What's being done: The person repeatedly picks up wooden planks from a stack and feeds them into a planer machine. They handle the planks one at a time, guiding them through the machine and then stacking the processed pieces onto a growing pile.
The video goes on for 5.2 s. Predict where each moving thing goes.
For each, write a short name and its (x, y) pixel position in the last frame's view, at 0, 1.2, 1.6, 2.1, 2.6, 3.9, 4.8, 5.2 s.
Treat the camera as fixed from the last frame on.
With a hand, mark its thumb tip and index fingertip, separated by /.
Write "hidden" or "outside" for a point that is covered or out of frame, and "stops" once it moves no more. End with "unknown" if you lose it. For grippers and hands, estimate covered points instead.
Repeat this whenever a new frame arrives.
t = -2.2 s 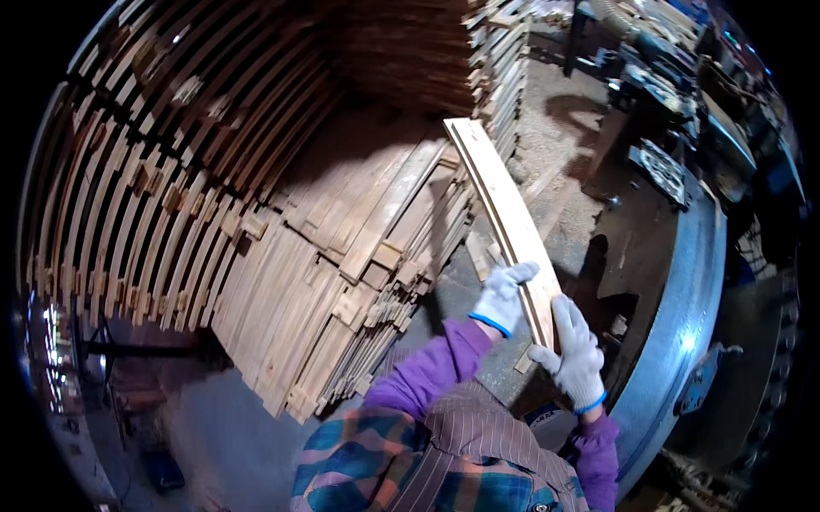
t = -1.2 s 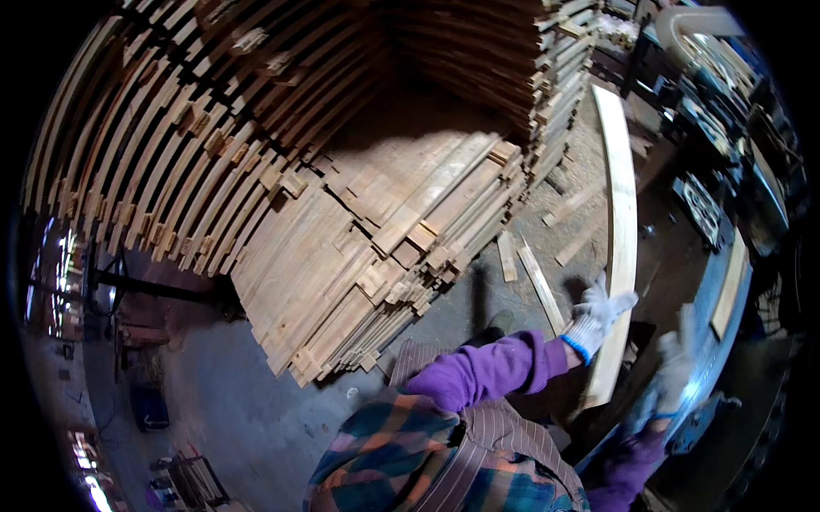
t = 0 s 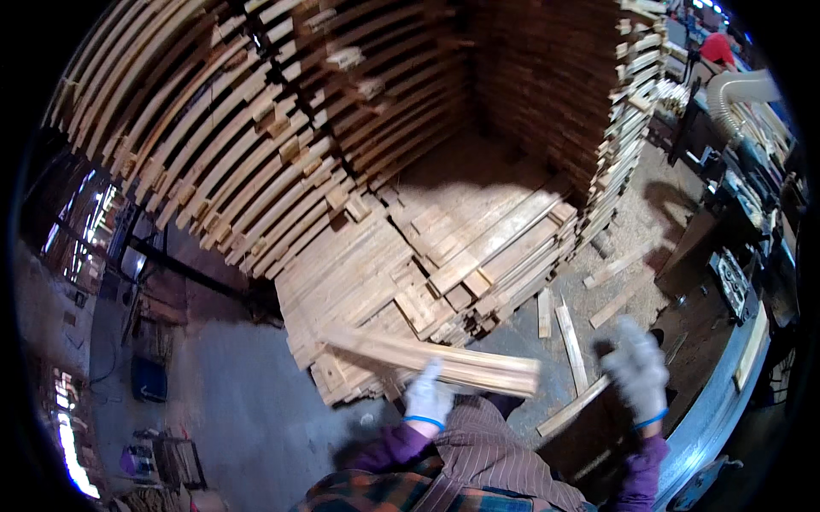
pale wooden plank: (433, 361) (668, 347) (686, 467) (741, 402) (757, 399) hidden hidden hidden
pale wooden plank: hidden hidden hidden hidden hidden (519, 183) outside (732, 456)
pale wooden plank: hidden hidden hidden hidden hidden (356, 256) (445, 227) (477, 218)
left hand: (437, 364)/(438, 352) (646, 388)/(647, 384) (645, 456)/(658, 442) (477, 336)/(483, 335) (464, 344)/(472, 346) (506, 425)/(528, 405) (505, 257)/(498, 255) (477, 227)/(465, 238)
right hand: (613, 360)/(623, 329) (731, 403)/(737, 394) outside (713, 435)/(723, 435) (677, 389)/(688, 371) (550, 224)/(567, 210) outside (696, 484)/(708, 477)

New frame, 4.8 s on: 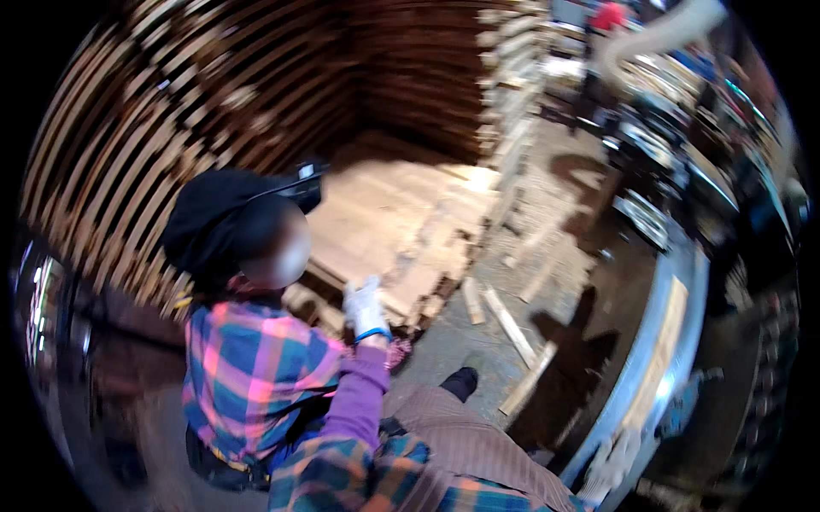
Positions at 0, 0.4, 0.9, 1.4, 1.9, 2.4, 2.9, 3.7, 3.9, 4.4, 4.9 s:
pale wooden plank: (656, 352) (676, 264) (663, 233) hidden hidden hidden hidden hidden hidden hidden hidden
pale wooden plank: (307, 291) (327, 268) (326, 267) (368, 211) (648, 338) (669, 295) (669, 249) hidden hidden hidden hidden
pale wooden plank: (326, 234) (326, 234) (326, 234) (326, 234) (365, 241) (378, 234) (535, 222) (676, 290) (659, 264) (659, 264) hidden
pale wooden plank: hidden hidden hidden hidden (377, 221) (377, 221) (377, 221) (397, 216) (474, 209) (642, 347) (654, 224)
pale wooden plank: hidden hidden hidden hidden hidden hidden (390, 191) (390, 191) (390, 191) (374, 209) (435, 187)
left hand: (369, 283)/(362, 286) (332, 276)/(330, 291) (345, 276)/(331, 287) (346, 257)/(353, 241) (356, 250)/(360, 246) (401, 267)/(397, 265) (545, 295)/(552, 282) (416, 229)/(417, 229) (511, 261)/(507, 251) (380, 209)/(384, 216) (446, 217)/(448, 214)
right hand: (603, 445)/(623, 431) (669, 307)/(674, 293) (488, 287)/(485, 262) (452, 319)/(458, 272) (592, 440)/(623, 433) (655, 345)/(670, 332) (559, 379)/(587, 340) (660, 323)/(675, 317) (553, 342)/(580, 294) (589, 452)/(617, 444) (618, 290)/(629, 273)

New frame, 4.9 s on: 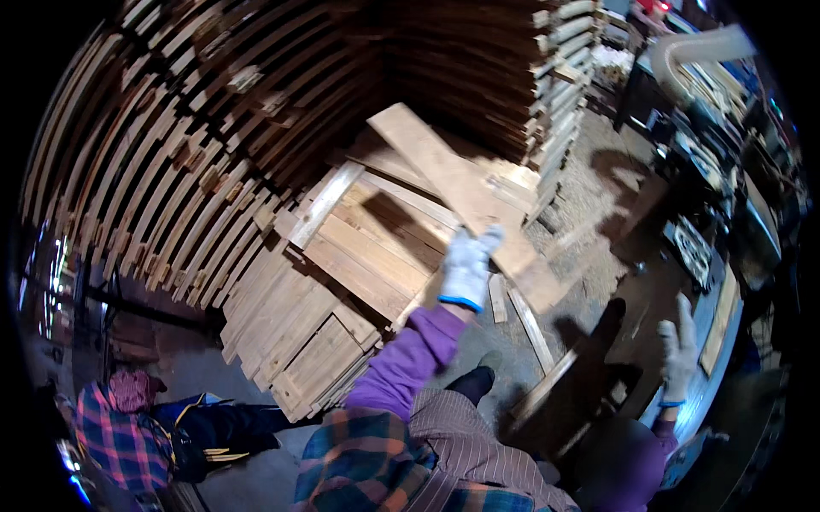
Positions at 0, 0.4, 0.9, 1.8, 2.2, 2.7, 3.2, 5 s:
pale wooden plank: (466, 201) (670, 419) (724, 296) (746, 305) (746, 305) hidden hidden hidden
pale wooden plank: (429, 186) (429, 186) (440, 186) (610, 268) (663, 436) (726, 312) (739, 286) hidden
pale wooden plank: hidden (458, 163) (458, 163) (458, 163) (458, 163) (466, 164) (481, 258) hidden
pale wooden plank: (441, 285) (441, 285) (441, 285) (441, 285) (441, 285) (441, 285) hidden (678, 398)
left hand: (482, 226)/(485, 221) (527, 230)/(529, 233) (431, 192)/(430, 192) (617, 309)/(609, 300) (549, 216)/(564, 214) (459, 183)/(465, 162) (490, 246)/(481, 210) (507, 229)/(484, 204)
right hand: (668, 323)/(682, 300) (597, 492)/(633, 475) (697, 369)/(709, 357) (676, 359)/(697, 335) outside/(610, 510) (704, 357)/(717, 348) (625, 403)/(644, 382) (612, 476)/(637, 471)

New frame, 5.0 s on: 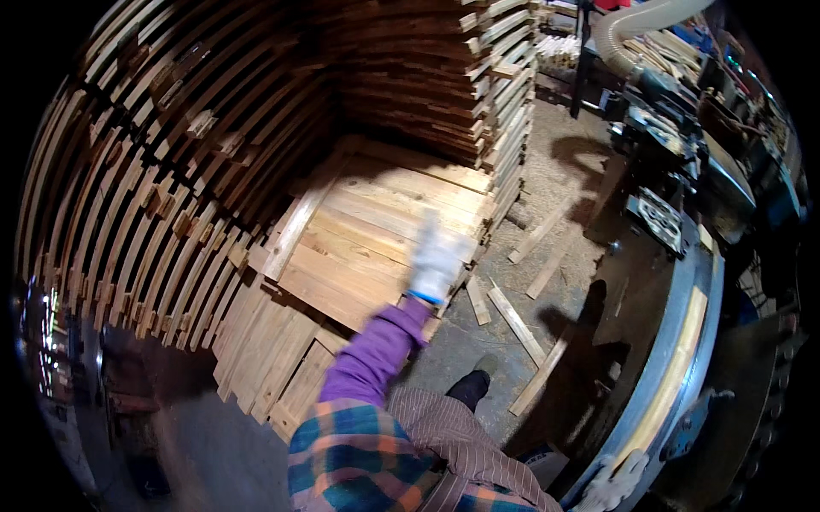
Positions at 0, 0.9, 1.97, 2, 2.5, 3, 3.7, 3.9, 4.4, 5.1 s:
pale wooden plank: (669, 371) (697, 247) hidden hidden hidden hidden hidden hidden hidden hidden
pale wooden plank: (305, 211) (558, 250) (727, 277) (727, 277) hidden hidden hidden hidden hidden hidden
pale wooden plank: (331, 302) (331, 302) (477, 245) (510, 254) (700, 322) (706, 290) (716, 253) hidden hidden hidden
pale wooden plank: hidden hidden hidden hidden (615, 335) (613, 322) (667, 385) (692, 321) (705, 266) hidden
pale wooden plank: hidden (340, 280) (340, 280) (340, 280) (340, 280) (340, 280) (340, 280) (340, 280) (334, 292) (672, 389)
pale wooden plank: hidden hidden hidden hidden hidden hidden hidden hidden (371, 335) (633, 392)
left hand: (465, 240)/(440, 219) (553, 361)/(565, 338) (505, 331)/(517, 298) (527, 340)/(538, 307) (601, 365)/(600, 349) (594, 361)/(593, 344) (570, 357)/(564, 335) (343, 293)/(328, 300) (334, 289)/(334, 287) (635, 418)/(634, 395)
right hand: (618, 457)/(643, 447) (561, 394)/(593, 353) (529, 387)/(555, 340) (534, 396)/(564, 354) (650, 399)/(665, 391) (664, 341)/(672, 332) (611, 459)/(639, 447) (662, 391)/(677, 378) (622, 290)/(624, 269) (605, 461)/(637, 447)

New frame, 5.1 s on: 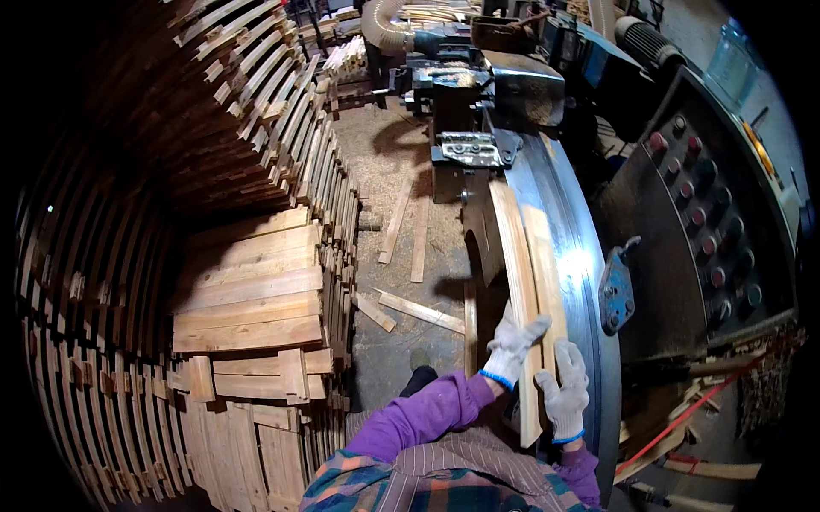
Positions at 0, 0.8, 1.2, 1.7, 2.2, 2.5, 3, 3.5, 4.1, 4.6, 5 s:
pale wooden plank: (545, 275) (513, 135) hidden hidden hidden hidden hidden hidden hidden hidden hidden
pale wooden plank: (520, 301) (502, 242) (542, 197) (546, 153) (546, 153) hidden hidden hidden hidden hidden hidden
pale wooden plank: (247, 337) (247, 337) (240, 347) (335, 241) (558, 287) (568, 278) (543, 195) (531, 159) hidden hidden hidden
pale wooden plank: hidden hidden hidden hidden (537, 294) (524, 298) (520, 262) (447, 222) (561, 277) (543, 177) (525, 174)
pale wooden plank: hidden hidden hidden hidden hidden hidden (162, 423) (162, 423) (162, 423) (162, 423) (175, 402)
left hand: (541, 319)/(528, 302) (504, 287)/(493, 268) (251, 341)/(255, 349) (414, 308)/(405, 290) (562, 321)/(548, 304) (541, 326)/(534, 319) (535, 339)/(529, 328) (483, 295)/(473, 282) (516, 325)/(512, 299) (208, 358)/(194, 373) (203, 369)/(200, 355)
right hand: (541, 370)/(561, 340) (531, 366)/(546, 322) (562, 276)/(565, 257) (497, 237)/(495, 206) (554, 398)/(575, 359) (558, 385)/(573, 360) (557, 302)/(555, 286) (521, 190)/(520, 174) (559, 388)/(580, 362) (539, 211)/(545, 197) (400, 287)/(389, 266)

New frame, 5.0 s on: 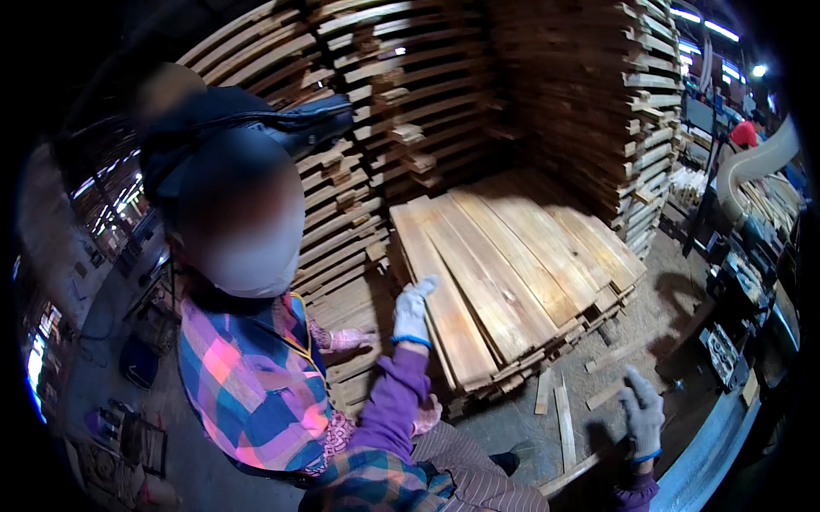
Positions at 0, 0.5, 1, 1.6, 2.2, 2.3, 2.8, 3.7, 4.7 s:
pale wooden plank: (442, 294) (643, 346) (691, 498) (742, 457) hidden hidden hidden hidden hidden
pale wooden plank: hidden (616, 354) (655, 424) (685, 398) outside outside (722, 467) hidden hidden
pale wooden plank: (471, 279) (471, 279) (471, 279) (471, 279) (578, 297) (579, 288) (679, 364) (704, 508) hidden
pale wooden plank: hidden hidden hidden hidden hidden hidden (661, 372) (667, 440) outside
left hand: (428, 290)/(435, 280) (601, 374)/(620, 385) (620, 441)/(620, 434) (656, 466)/(662, 460) (576, 304)/(581, 300) (568, 290)/(574, 285) (625, 431)/(636, 425) (633, 494)/(636, 491) (588, 297)/(598, 297)
right hand: (625, 394)/(632, 373) (589, 491)/(619, 462) outside outside/(637, 501) outside outside (594, 470)/(635, 460) (647, 510)/(664, 504) outside

